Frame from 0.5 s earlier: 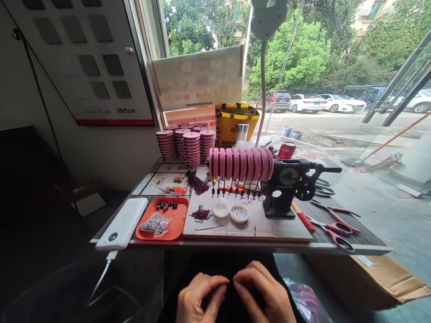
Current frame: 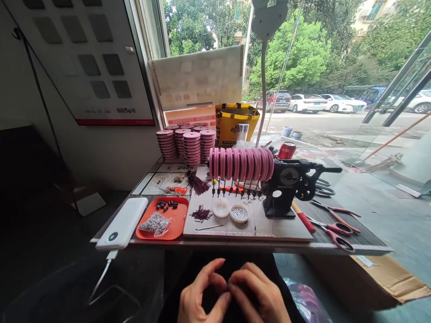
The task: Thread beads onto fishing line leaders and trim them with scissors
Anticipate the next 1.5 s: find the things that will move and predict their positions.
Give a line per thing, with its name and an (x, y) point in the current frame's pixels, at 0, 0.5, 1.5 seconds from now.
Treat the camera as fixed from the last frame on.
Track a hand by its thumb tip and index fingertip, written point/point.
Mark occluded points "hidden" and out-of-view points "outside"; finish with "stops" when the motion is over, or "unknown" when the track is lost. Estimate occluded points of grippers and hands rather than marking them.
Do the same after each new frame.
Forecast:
left hand: (229, 290)/(222, 262) (231, 285)/(229, 285) (224, 287)/(226, 290)

